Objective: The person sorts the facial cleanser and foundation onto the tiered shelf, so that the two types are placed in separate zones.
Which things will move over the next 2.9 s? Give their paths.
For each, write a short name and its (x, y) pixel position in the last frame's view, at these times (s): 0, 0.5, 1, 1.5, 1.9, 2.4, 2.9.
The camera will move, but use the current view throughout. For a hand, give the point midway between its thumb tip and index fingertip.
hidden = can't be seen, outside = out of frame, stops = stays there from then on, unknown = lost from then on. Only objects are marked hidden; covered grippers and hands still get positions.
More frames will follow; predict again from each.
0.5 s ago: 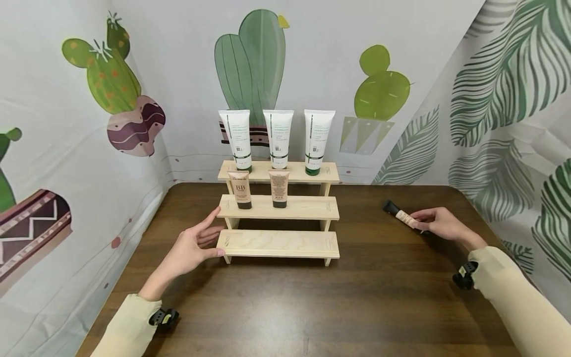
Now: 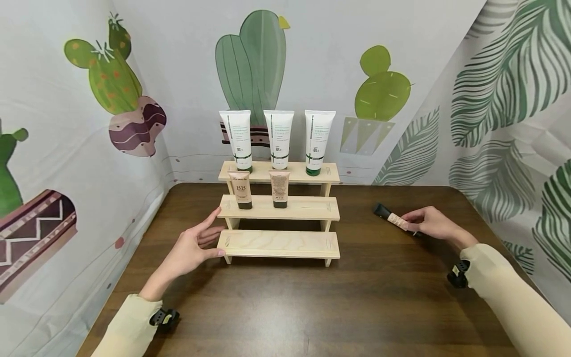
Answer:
black and beige foundation tube: (393, 219) (392, 218) (382, 221) (374, 223) (361, 211) (339, 192) (323, 186)
right hand: (403, 224) (400, 225) (390, 229) (380, 230) (364, 217) (340, 201) (323, 196)

